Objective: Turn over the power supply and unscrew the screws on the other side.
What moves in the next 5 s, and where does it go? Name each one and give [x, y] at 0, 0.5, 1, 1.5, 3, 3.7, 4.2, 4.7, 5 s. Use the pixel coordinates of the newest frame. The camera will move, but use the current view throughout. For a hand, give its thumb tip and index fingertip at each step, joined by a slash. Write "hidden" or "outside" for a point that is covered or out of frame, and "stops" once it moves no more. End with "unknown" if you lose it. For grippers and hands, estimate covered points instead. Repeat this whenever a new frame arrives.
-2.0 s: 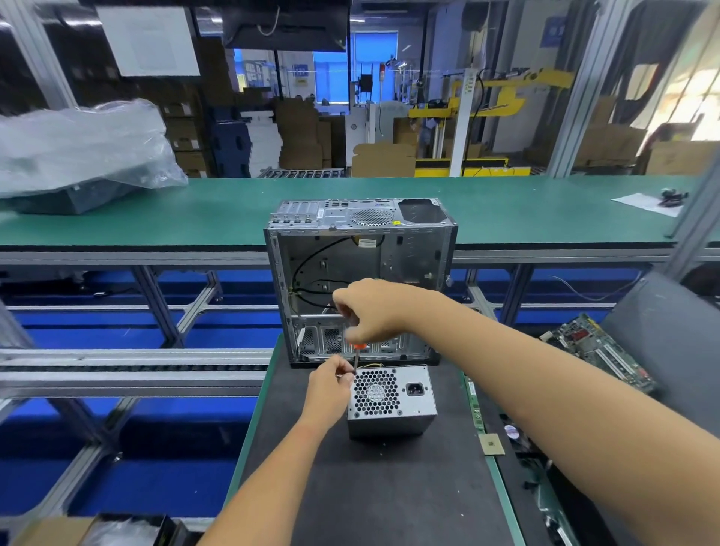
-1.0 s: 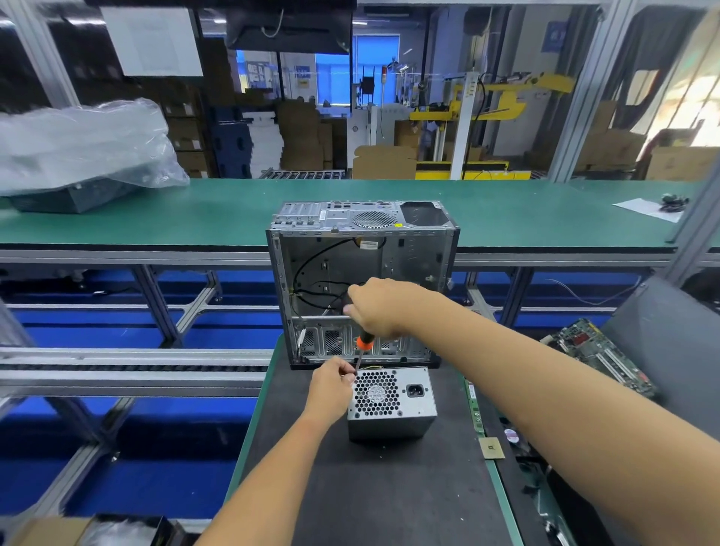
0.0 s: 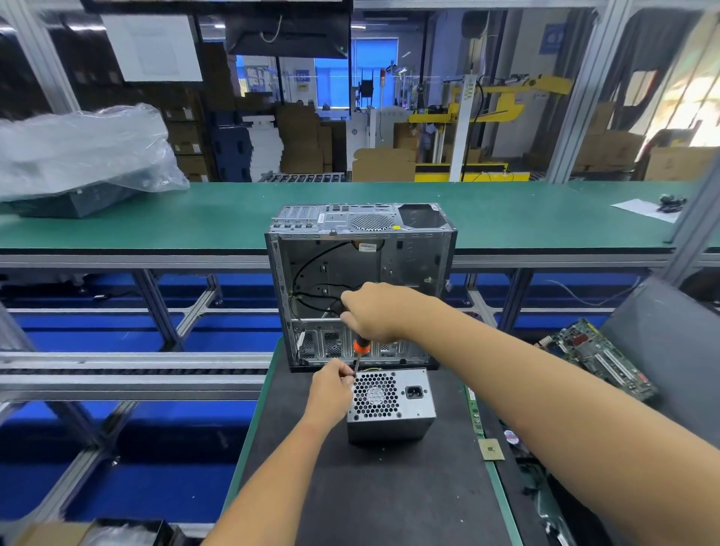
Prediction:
orange and black screwdriver: [361, 346] [362, 344] [362, 346] [361, 344] [405, 337] [361, 356] [361, 362] stops
left hand: [345, 375]/[350, 377] [346, 379]/[353, 384] [347, 378]/[354, 377] [346, 377]/[351, 378] [350, 366]/[352, 367] [354, 376]/[352, 379] [254, 437]/[267, 434] [249, 466]/[254, 470] [243, 478]/[256, 476]
right hand: [342, 312]/[357, 312] [343, 309]/[358, 309] [347, 316]/[358, 314] [358, 329]/[348, 317] [410, 332]/[420, 323] [372, 368]/[377, 362] [368, 378]/[372, 358] stops

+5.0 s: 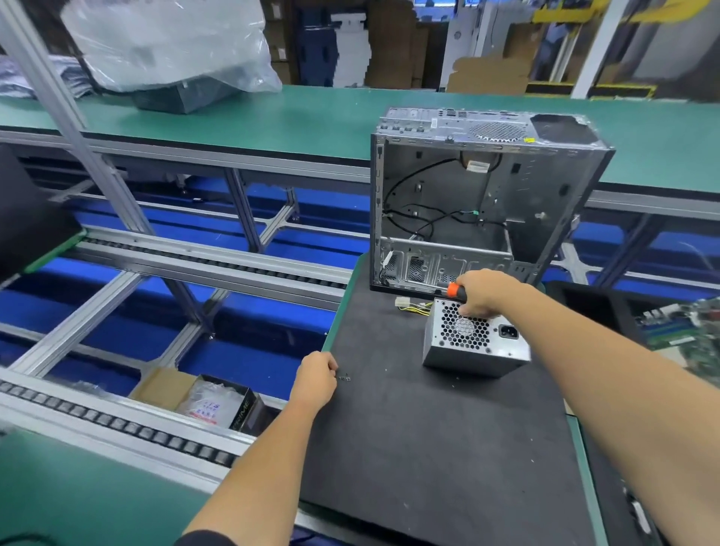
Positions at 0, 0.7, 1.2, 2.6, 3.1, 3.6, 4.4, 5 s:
orange and black screwdriver: [452, 290] [452, 291] [482, 280] [523, 278] [512, 280] [509, 266] [515, 263] [521, 266]
left hand: [324, 371]/[335, 372] [378, 308]/[384, 307] [452, 314]/[463, 297] [479, 309]/[489, 307] [480, 302]/[487, 302] stops
right hand: [462, 306]/[462, 289] [468, 307]/[464, 298] [486, 293]/[489, 277] [528, 253]/[538, 260] [507, 250]/[512, 242] [512, 243]/[505, 247] [504, 217]/[521, 230] [520, 233]/[525, 234]

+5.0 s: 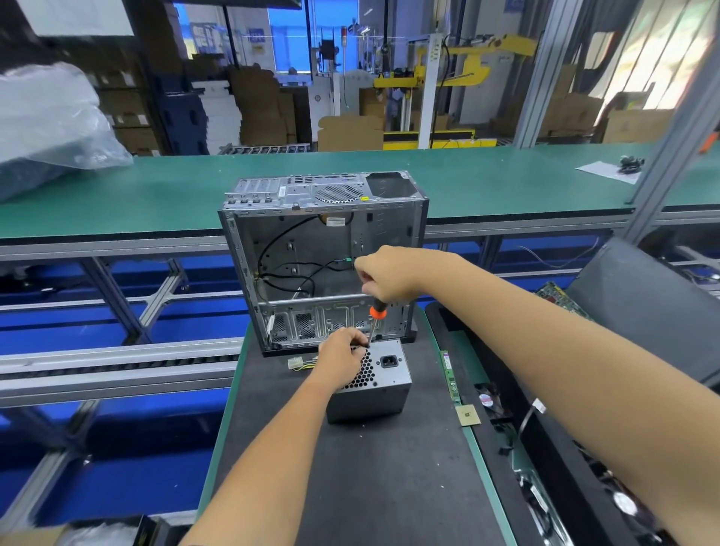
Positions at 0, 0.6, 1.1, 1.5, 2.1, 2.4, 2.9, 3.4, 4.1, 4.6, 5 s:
orange and black screwdriver: [378, 312] [370, 313] [375, 313] [379, 316] [371, 317] [372, 317] [374, 317] [376, 317] [397, 331] [366, 307] [305, 330]
left hand: [361, 345]/[368, 342] [360, 346]/[367, 344] [360, 347]/[373, 345] [363, 349]/[375, 347] [361, 349]/[375, 347] [362, 349]/[373, 348] [361, 349]/[373, 346] [362, 347]/[372, 346] [363, 344]/[373, 346] [347, 336]/[353, 336] [255, 399]/[264, 397]
right hand: [369, 283]/[375, 282] [365, 286]/[357, 286] [372, 293]/[362, 289] [375, 288]/[375, 288] [356, 296]/[360, 287] [349, 292]/[368, 286] [356, 280]/[375, 286] [365, 287]/[372, 287] [398, 317]/[415, 311] [369, 305]/[384, 310] [317, 336]/[320, 333]

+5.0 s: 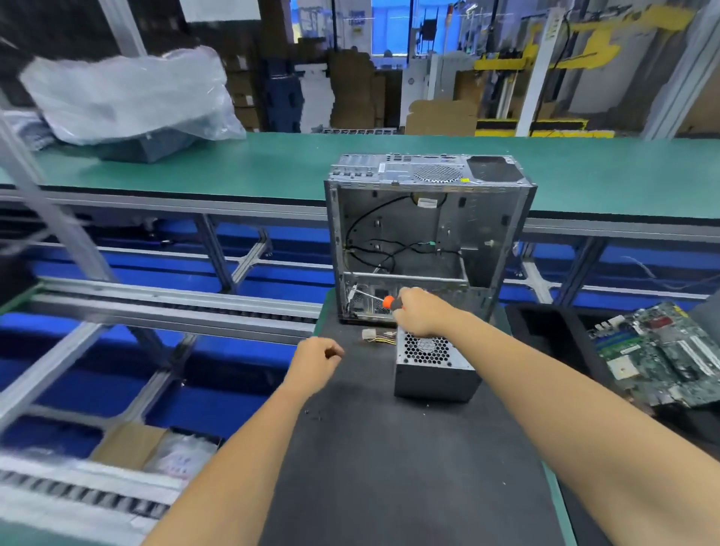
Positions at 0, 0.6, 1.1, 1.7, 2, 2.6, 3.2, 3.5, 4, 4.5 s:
orange and black screwdriver: [388, 302] [355, 316] [380, 304] [424, 318] [418, 321] stops
left hand: [334, 355]/[342, 356] [288, 419]/[303, 417] [350, 338]/[349, 326] [397, 356]/[407, 357] stops
right hand: [400, 309]/[402, 307] [365, 317]/[371, 318] [385, 301]/[394, 298] [418, 297]/[431, 301] [411, 299]/[425, 301] [421, 311]/[420, 309] [426, 311]/[421, 311] [401, 291]/[420, 299] [408, 281]/[409, 282] [410, 290]/[400, 283]

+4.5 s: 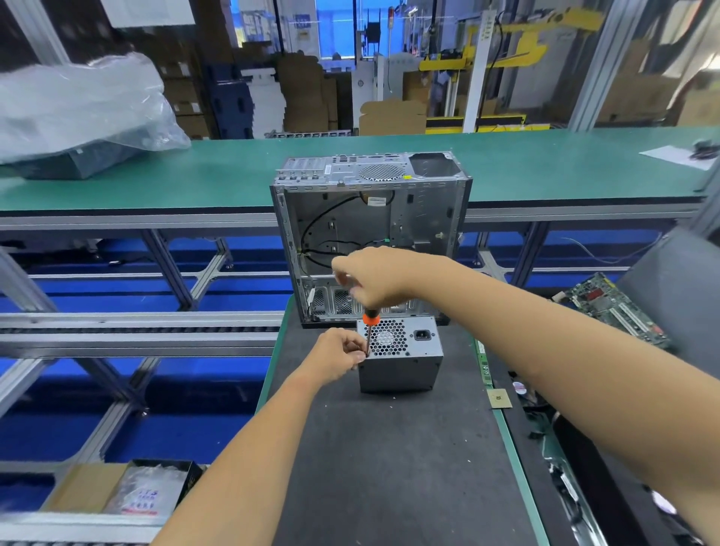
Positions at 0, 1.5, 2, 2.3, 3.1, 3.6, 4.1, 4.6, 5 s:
right hand: [359, 287]/[349, 282] [367, 282]/[353, 281] [352, 284]/[368, 289] [349, 302]/[349, 292] [356, 298]/[341, 288] [360, 298]/[345, 288] [357, 298]/[352, 286] [353, 296]/[354, 287] [369, 303]/[353, 291]

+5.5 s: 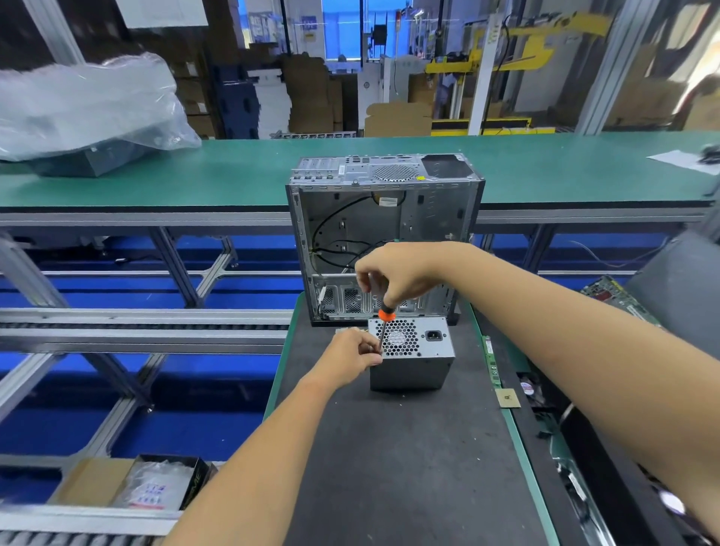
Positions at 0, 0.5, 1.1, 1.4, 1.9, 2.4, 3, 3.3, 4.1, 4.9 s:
orange and black screwdriver: [386, 313] [395, 317] [415, 302] [385, 304] [357, 317] [347, 317] [345, 316] [346, 316] [377, 297] [435, 311]
left hand: [378, 358]/[378, 360] [379, 353]/[377, 354] [382, 349]/[371, 352] [382, 348]/[371, 351] [307, 377]/[318, 375] [273, 416]/[283, 416] [269, 415]/[282, 415] [259, 420]/[279, 413] [355, 334]/[352, 325] [409, 346]/[417, 348]
right hand: [385, 299]/[372, 290] [392, 291]/[395, 290] [415, 302]/[439, 296] [389, 300]/[405, 308] [366, 324]/[372, 316] [356, 323]/[357, 314] [353, 320]/[357, 316] [353, 321]/[357, 313] [383, 305]/[390, 292] [428, 299]/[442, 285]

